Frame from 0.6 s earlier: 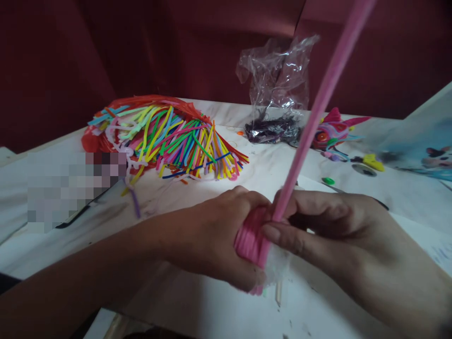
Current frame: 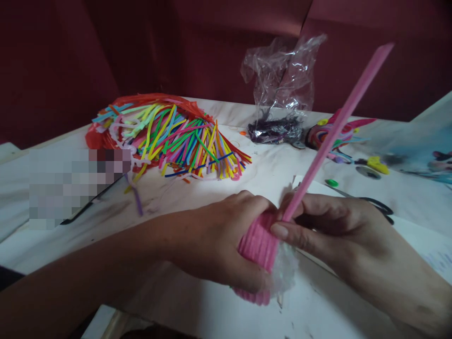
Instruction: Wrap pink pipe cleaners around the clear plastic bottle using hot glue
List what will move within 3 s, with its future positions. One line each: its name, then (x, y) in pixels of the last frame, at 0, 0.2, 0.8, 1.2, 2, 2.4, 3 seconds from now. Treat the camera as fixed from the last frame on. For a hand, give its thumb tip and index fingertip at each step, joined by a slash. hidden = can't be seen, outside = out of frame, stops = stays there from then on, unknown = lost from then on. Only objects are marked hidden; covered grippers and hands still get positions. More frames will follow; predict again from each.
plastic bottle wrapped in pink: (266, 256) (266, 256) (266, 257) (266, 245) (257, 247) (261, 248) (261, 243)
long pink pipe cleaner strip: (334, 134) (329, 137) (311, 152) (353, 128) (349, 142) (328, 157) (339, 152)
left hand: (277, 295)/(268, 236) (274, 295)/(269, 235) (278, 296)/(272, 235) (264, 282)/(287, 229) (262, 276)/(280, 228) (264, 271)/(282, 230) (261, 262)/(275, 206)
right hand: (274, 226)/(278, 239) (273, 225)/(274, 239) (273, 225)/(282, 232) (277, 228)/(271, 238) (279, 225)/(280, 231) (283, 236)/(278, 238) (322, 236)/(311, 221)

